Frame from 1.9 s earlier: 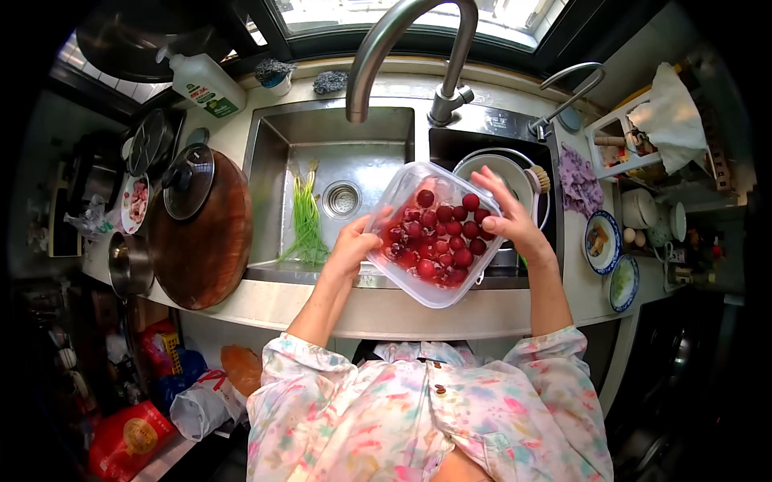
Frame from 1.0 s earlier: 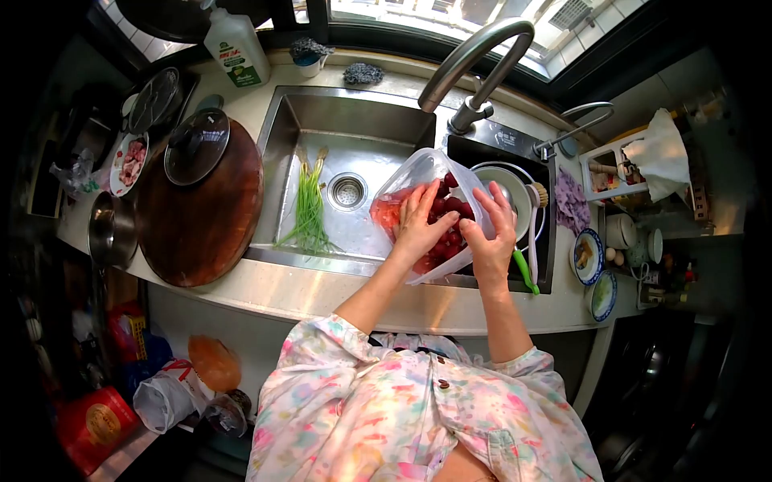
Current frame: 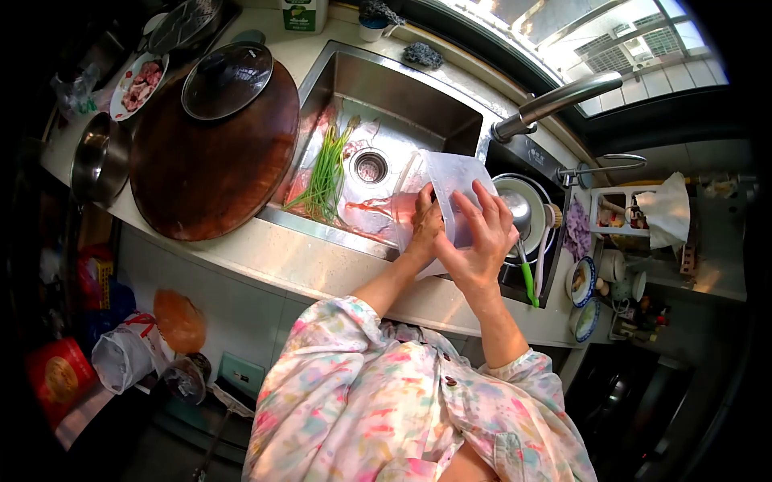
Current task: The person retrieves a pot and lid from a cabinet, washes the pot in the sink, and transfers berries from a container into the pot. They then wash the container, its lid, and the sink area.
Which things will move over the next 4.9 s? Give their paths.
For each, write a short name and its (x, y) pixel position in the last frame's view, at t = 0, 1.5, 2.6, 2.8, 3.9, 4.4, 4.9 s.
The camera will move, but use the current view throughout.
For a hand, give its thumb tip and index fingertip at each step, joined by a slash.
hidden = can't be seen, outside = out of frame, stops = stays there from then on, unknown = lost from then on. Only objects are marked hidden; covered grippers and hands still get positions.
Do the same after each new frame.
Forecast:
clear plastic container: (444, 212) (467, 229) (466, 232) (478, 233) (532, 174) (532, 177) (538, 182)
red berries: hidden (457, 226) (461, 231) (476, 233) (529, 177) stops
left hand: (463, 215)/(455, 187) (337, 204)/(341, 199) (482, 218)/(496, 177) (456, 253)/(436, 204) (516, 195)/(509, 152) (536, 177)/(553, 157) (517, 201)/(515, 191)
right hand: (445, 235)/(458, 195) (512, 264)/(513, 241) (506, 269)/(507, 245) (513, 262)/(513, 243) (557, 183)/(558, 179) (557, 188)/(555, 179) (558, 194)/(557, 187)

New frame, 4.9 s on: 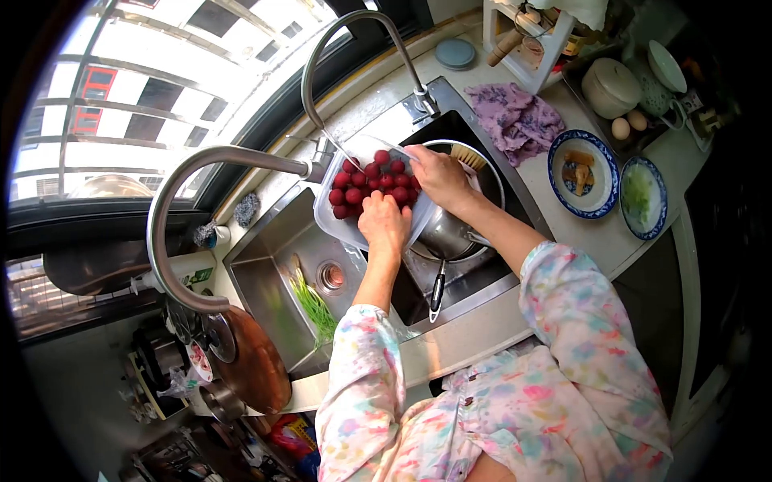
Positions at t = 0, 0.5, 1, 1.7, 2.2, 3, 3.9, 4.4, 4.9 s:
clear plastic container: (375, 193) (376, 195) (377, 196) (370, 192) (395, 192) (362, 192) (359, 239) (357, 284) (324, 312)
red berries: (373, 186) (380, 192) (381, 191) (377, 187) (403, 209) (375, 198) (366, 239) (358, 277) (325, 301)
left hand: (405, 208)/(391, 206) (370, 166)/(364, 164) (356, 172)/(361, 171) (383, 217)/(383, 187) (385, 255)/(361, 223) (354, 246)/(331, 214) (345, 298)/(321, 264) (338, 323)/(318, 288) (361, 303)/(295, 281)
right hand: (413, 160)/(409, 150) (414, 160)/(410, 151) (415, 160)/(411, 152) (411, 154)/(409, 146) (455, 171)/(439, 136) (419, 173)/(411, 146) (421, 105)/(432, 104) (378, 276)/(381, 213) (329, 317)/(327, 263)

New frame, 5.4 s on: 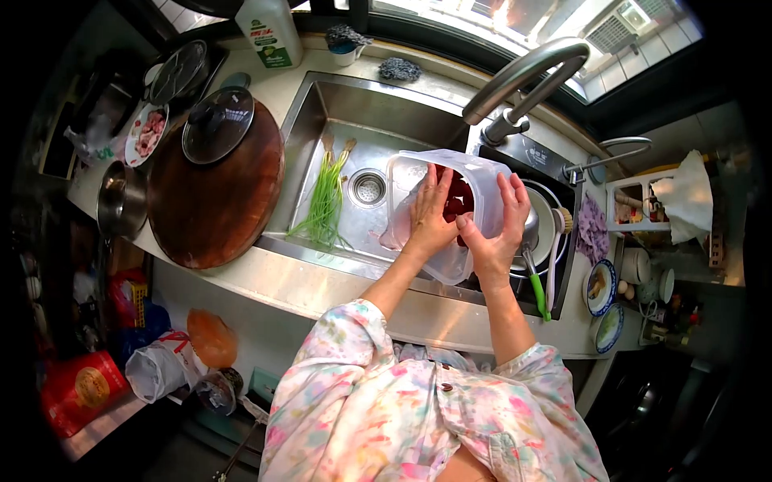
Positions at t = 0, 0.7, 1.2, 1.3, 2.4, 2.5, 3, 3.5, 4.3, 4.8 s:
clear plastic container: (448, 212) (420, 206) (383, 201) (411, 202) (247, 208) (202, 211) (142, 219) (135, 212) stops
red berries: (456, 201) (415, 207) (380, 205) (407, 205) (266, 205) (218, 207) (150, 220) (137, 214) (146, 224) (139, 220)
left hand: (468, 219)/(446, 167) (440, 213)/(423, 177) (411, 209)/(393, 170) (438, 214)/(421, 172) (265, 241)/(258, 204) (225, 243)/(215, 219) (159, 251)/(151, 232) (115, 210)/(109, 199) (161, 215)/(161, 193) (100, 195)/(94, 186)
right hand: (463, 219)/(502, 175) (414, 228)/(442, 175) (382, 229)/(407, 173) (407, 230)/(437, 177) (282, 210)/(328, 157) (220, 206)/(265, 157) (148, 198)/(169, 169) (142, 187)/(161, 162) (144, 192)/(159, 172) (148, 185)/(162, 170)

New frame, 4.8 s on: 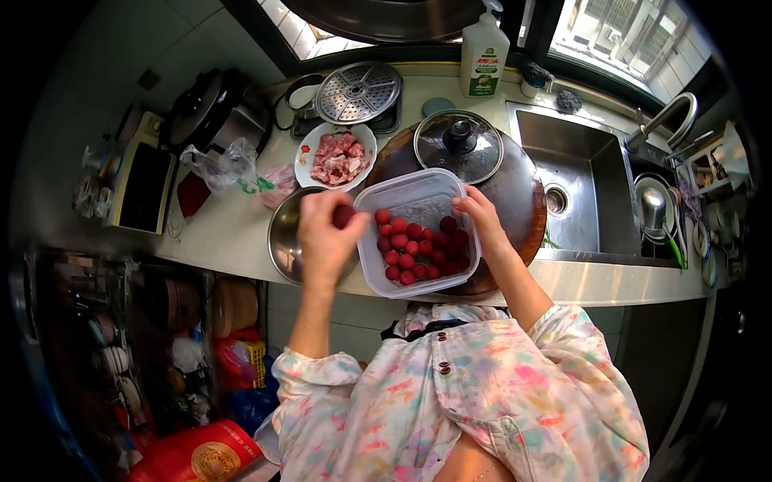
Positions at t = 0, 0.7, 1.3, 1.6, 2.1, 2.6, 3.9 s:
left hand: (360, 216)/(347, 203) (413, 256)/(418, 226) (382, 234)/(374, 219) (340, 228)/(334, 214) (453, 261)/(457, 225) (378, 243)/(367, 223) (393, 241)/(384, 218)

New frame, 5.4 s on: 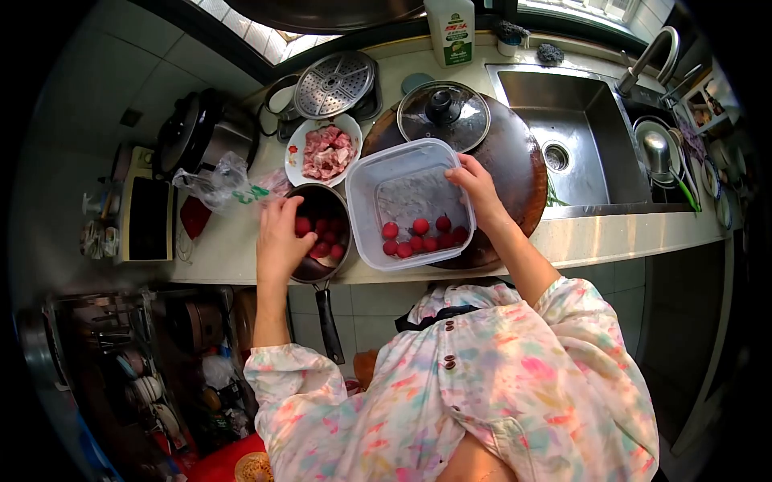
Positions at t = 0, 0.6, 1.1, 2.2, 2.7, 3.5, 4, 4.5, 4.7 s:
clear plastic container: (410, 204) (411, 208) (412, 217) (412, 214) (412, 215) (411, 211) (410, 212) (414, 207) (431, 196)
left hand: (307, 226)/(304, 204) (460, 237)/(449, 219) (435, 237)/(434, 219) (448, 249)/(459, 235) (450, 252)/(443, 244) (317, 224)/(311, 205) (410, 260)/(418, 246) (316, 229)/(305, 209) (362, 229)/(346, 197)
right hand: (450, 172)/(444, 158) (447, 173)/(446, 159) (447, 178)/(440, 165) (453, 174)/(445, 158) (451, 173)/(443, 156) (452, 172)/(445, 156) (454, 176)/(446, 156) (469, 178)/(464, 152) (491, 172)/(491, 147)

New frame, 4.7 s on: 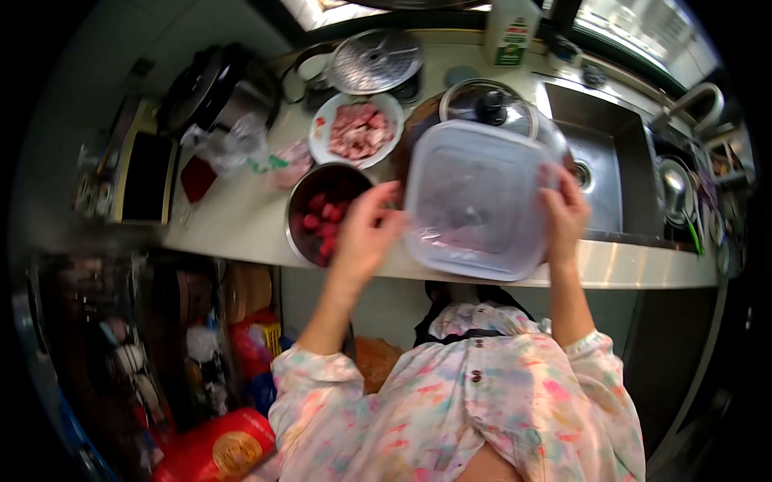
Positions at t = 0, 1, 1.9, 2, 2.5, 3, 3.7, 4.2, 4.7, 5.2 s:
clear plastic container: (480, 200) (651, 179) (648, 179) (649, 174) (632, 163) (618, 174) (640, 174) (643, 165) (623, 162) (602, 175)
large steel faucet lever: hidden (673, 118) (667, 118) (667, 119) (662, 100) (672, 100) (672, 100) (672, 100) (672, 123) (675, 119)
left hand: (408, 224)/(393, 186) (648, 206)/(628, 172) (647, 204)/(624, 186) (647, 198)/(627, 173) (629, 192)/(610, 159) (626, 215)/(622, 209) (633, 217)/(629, 211) (639, 203)/(617, 168) (621, 191)/(603, 166) (604, 208)/(588, 197)
right hand: (546, 188)/(549, 163) (674, 117)/(669, 117) (664, 108)/(663, 115) (663, 107)/(662, 110) (658, 100)/(655, 97) (675, 147)/(672, 140) (685, 175)/(680, 158) (682, 149)/(679, 144) (666, 105)/(664, 113) (634, 152)/(626, 145)

